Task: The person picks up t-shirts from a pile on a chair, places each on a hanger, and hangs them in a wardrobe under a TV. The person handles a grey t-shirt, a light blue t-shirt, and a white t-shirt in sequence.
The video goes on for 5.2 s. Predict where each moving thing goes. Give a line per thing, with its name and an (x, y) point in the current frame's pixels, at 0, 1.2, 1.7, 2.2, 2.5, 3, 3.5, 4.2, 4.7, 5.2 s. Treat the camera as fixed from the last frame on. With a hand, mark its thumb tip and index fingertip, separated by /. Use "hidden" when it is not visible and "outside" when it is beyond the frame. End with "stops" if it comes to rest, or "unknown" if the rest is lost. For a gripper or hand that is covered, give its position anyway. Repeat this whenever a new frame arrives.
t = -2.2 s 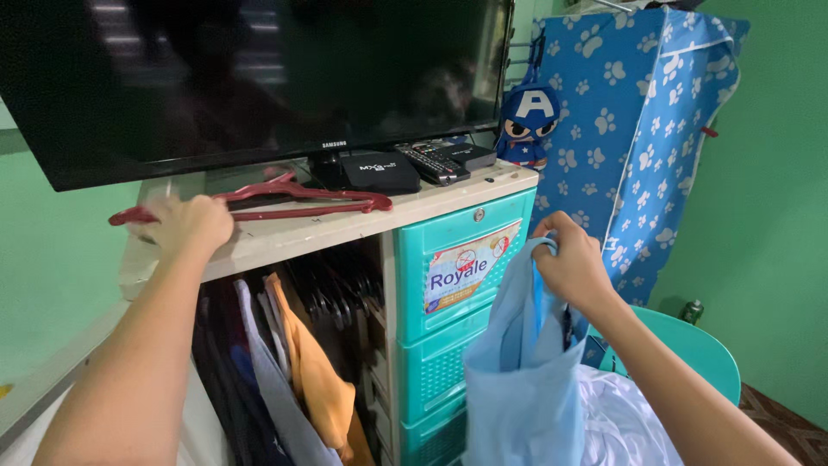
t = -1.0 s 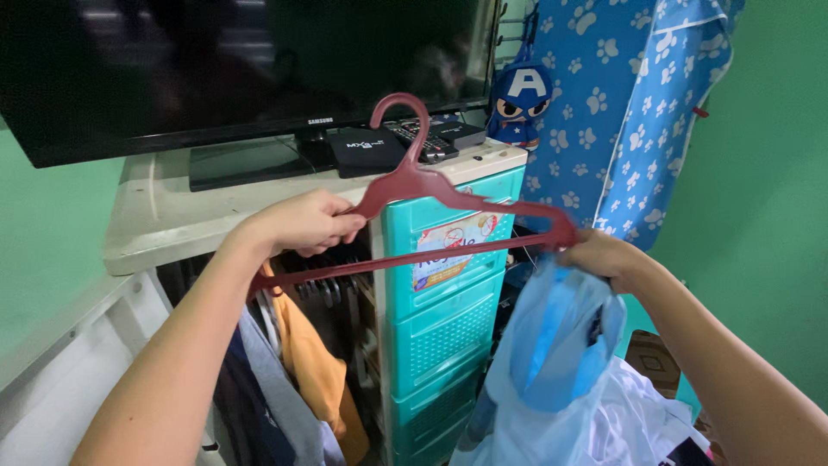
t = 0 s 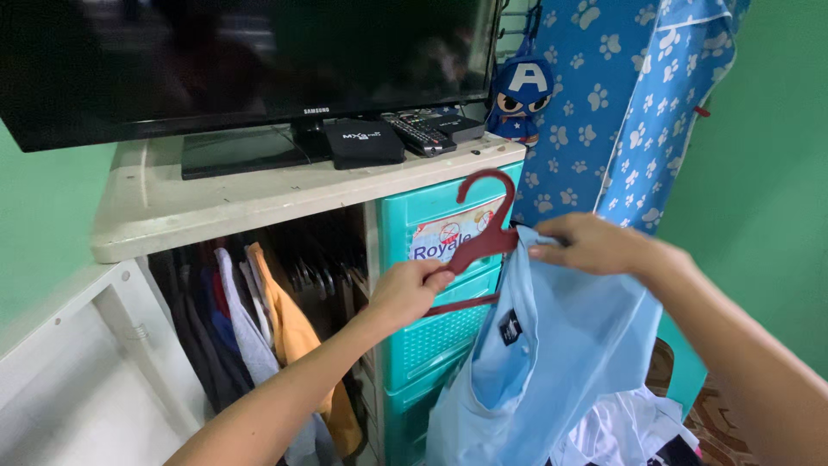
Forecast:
maroon plastic hanger: (489, 246) (536, 219) (534, 218) (487, 229) (488, 220) (502, 222) (507, 205) (457, 192) (453, 210) (435, 222)
light blue t-shirt: (550, 356) (495, 341) (493, 341) (475, 352) (485, 343) (484, 348) (489, 335) (463, 333) (452, 343) (448, 349)
left hand: (450, 276)/(444, 278) (375, 244)/(378, 250) (367, 237)/(360, 237) (432, 239)/(425, 247) (398, 241)/(403, 241) (404, 247)/(405, 245) (391, 224)/(392, 232) (358, 225)/(363, 222) (354, 243)/(359, 238) (341, 255)/(344, 250)
right hand: (529, 251)/(528, 231) (571, 246)/(583, 251) (569, 248)/(590, 253) (531, 246)/(541, 241) (557, 239)/(556, 236) (564, 254)/(564, 239) (563, 240)/(560, 228) (588, 227)/(582, 219) (536, 223)/(537, 231) (533, 259)/(545, 268)

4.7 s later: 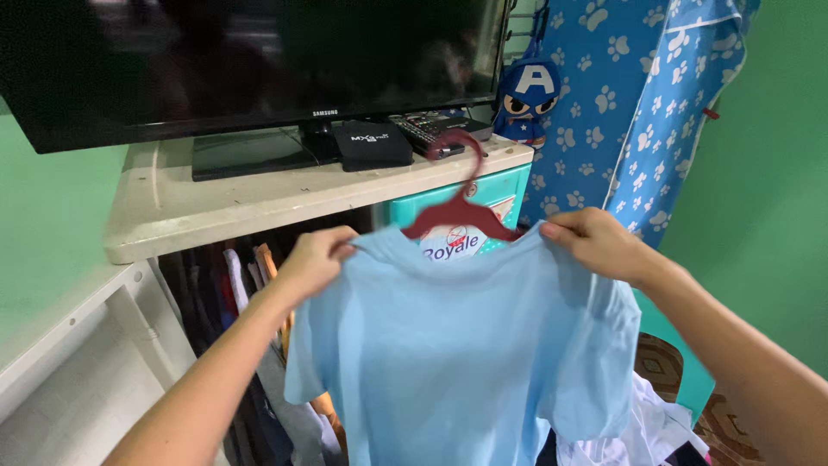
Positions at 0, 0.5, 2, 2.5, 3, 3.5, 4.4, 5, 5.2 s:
maroon plastic hanger: (457, 215) (439, 227) (345, 300) (325, 328) (343, 331) (349, 323) (330, 343) (288, 302) (250, 289)
light blue t-shirt: (455, 349) (451, 356) (399, 371) (372, 372) (405, 357) (405, 364) (388, 390) (338, 370) (315, 366)
red t-shirt: hidden hidden (254, 288) (256, 303) (297, 301) (282, 313) (263, 294) stops
left hand: (357, 247)/(362, 242) (344, 260)/(346, 254) (248, 263)/(245, 244) (250, 279)/(246, 277) (299, 270)/(297, 257) (302, 393)/(293, 353) (311, 311)/(323, 315) (286, 346)/(290, 362) (286, 345)/(286, 355)
right hand: (542, 228)/(542, 237) (538, 265)/(550, 274) (423, 310)/(436, 310) (390, 344)/(402, 338) (407, 333)/(407, 322) (409, 329)/(412, 318) (388, 359)/(396, 349) (331, 333)/(335, 329) (296, 322)/(301, 319)

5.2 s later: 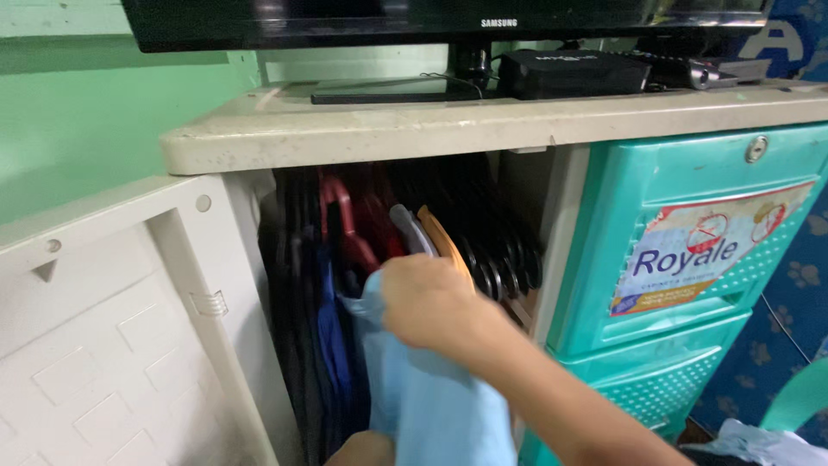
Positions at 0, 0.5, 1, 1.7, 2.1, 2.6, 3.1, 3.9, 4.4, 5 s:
maroon plastic hanger: (354, 246) (369, 250) (374, 226) (360, 205) (356, 202) (357, 202) (356, 203) (347, 206) (339, 208) (339, 208)
light blue t-shirt: (433, 388) (429, 362) (402, 353) (399, 330) (397, 330) (403, 327) (405, 331) (408, 347) (343, 366) (343, 366)
grey t-shirt: (411, 233) (411, 233) (411, 233) (411, 233) (411, 233) (411, 233) (411, 233) (411, 233) (424, 259) (435, 287)
red t-shirt: (382, 227) (382, 227) (382, 227) (382, 227) (382, 227) (382, 227) (382, 227) (382, 227) (379, 287) (386, 306)
left hand: (383, 344)/(381, 357) (349, 188)/(336, 185) (341, 189)/(336, 186) (357, 121)/(347, 109) (346, 123)/(337, 124) (347, 130)/(338, 126) (349, 126)/(340, 127) (390, 198)/(385, 188) (385, 267)/(379, 265) (375, 266)/(371, 255)
right hand: (414, 310)/(420, 307) (414, 299)/(423, 297) (402, 293)/(410, 283) (370, 248)/(385, 238) (364, 245)/(377, 242) (370, 241)/(377, 240) (364, 236)/(376, 239) (418, 276)/(425, 251) (416, 340)/(403, 314) (479, 404)/(456, 356)

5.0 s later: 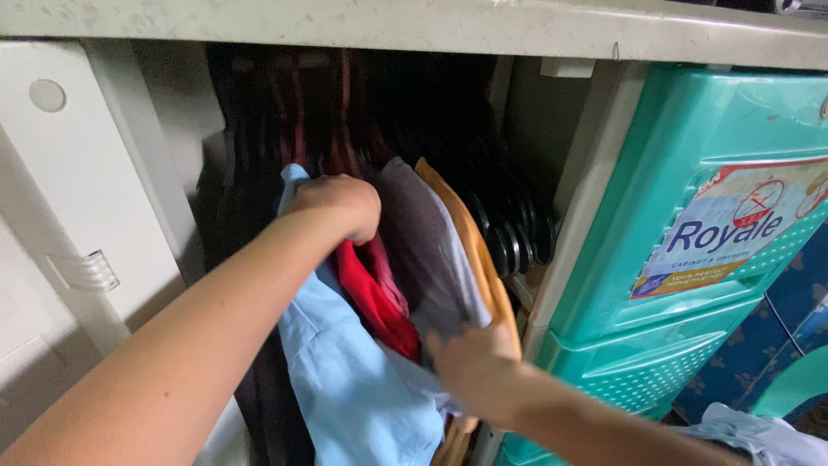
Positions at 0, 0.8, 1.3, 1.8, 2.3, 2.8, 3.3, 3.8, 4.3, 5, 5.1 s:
grey t-shirt: (433, 265) (428, 280) (422, 293) (465, 289) (472, 314) (459, 338) (458, 319) (501, 360) (455, 334) (432, 341) (390, 327)
red t-shirt: (373, 298) (356, 281) (356, 301) (352, 363) (357, 379) (354, 363) (341, 356) (351, 356) (370, 356) (444, 299) (444, 299)
pink t-shirt: (386, 272) (378, 283) (377, 307) (432, 346) (450, 382) (391, 361) (401, 359) (401, 359) (408, 368) (380, 239) hidden
orange t-shirt: (485, 278) (485, 278) (485, 278) (485, 278) (485, 278) (485, 278) (485, 278) (485, 278) (485, 278) (479, 370) (445, 371)
left hand: (352, 235)/(347, 222) (390, 443)/(392, 433) outside/(399, 462) outside/(357, 464) (382, 438)/(370, 432) outside/(362, 440) outside outside (412, 436)/(412, 440) (475, 400)/(478, 385) (447, 391)/(453, 371)
right hand: (474, 405)/(446, 346) (385, 358)/(398, 325) (367, 382)/(393, 379) (484, 380)/(465, 345) (495, 455)/(489, 422) (471, 431)/(479, 378) (490, 445)/(467, 408) (585, 461)/(578, 444) outside/(508, 420) outside outside/(484, 462)

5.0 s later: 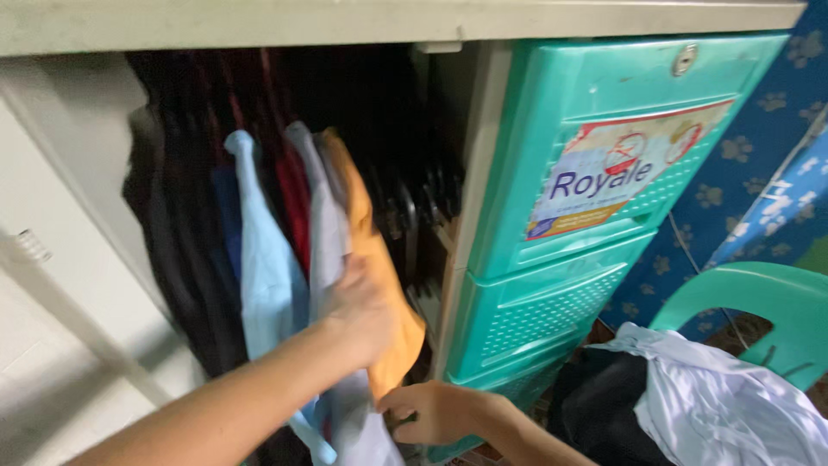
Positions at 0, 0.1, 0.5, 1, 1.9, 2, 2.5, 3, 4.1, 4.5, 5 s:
maroon plastic hanger: hidden hidden hidden hidden (427, 152) (430, 157) (417, 154) (415, 149) (414, 121) (414, 113) (413, 121)
grey t-shirt: (330, 265) (294, 256) (296, 231) stops
orange t-shirt: (382, 291) (358, 297) (346, 240) stops
left hand: (393, 324)/(398, 311) (370, 318)/(378, 301) (396, 94)/(360, 73) (377, 75)/(332, 24) (370, 108)/(381, 81) (370, 107)/(384, 79) (375, 105)/(388, 80) (376, 104)/(390, 81) (376, 97)/(393, 83) stops
right hand: (403, 427)/(388, 402) (422, 399)/(411, 378) (442, 153)/(437, 126) (416, 136)/(424, 128) (408, 101)/(408, 113) (409, 96)/(412, 109) (410, 91)/(417, 104) (409, 93)/(415, 104) outside outside outside

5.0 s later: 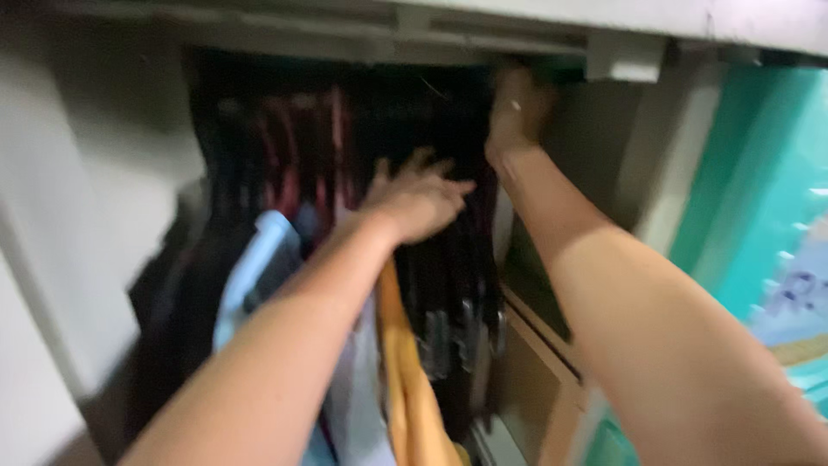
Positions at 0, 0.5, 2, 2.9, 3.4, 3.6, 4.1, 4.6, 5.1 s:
maroon plastic hanger: (489, 227) (503, 347) (481, 27) (369, 20) stops
left hand: (455, 198)/(469, 186) (451, 195)/(460, 180) outside outside outside outside outside outside unknown
right hand: (508, 78)/(507, 92) (483, 198)/(476, 211) unknown

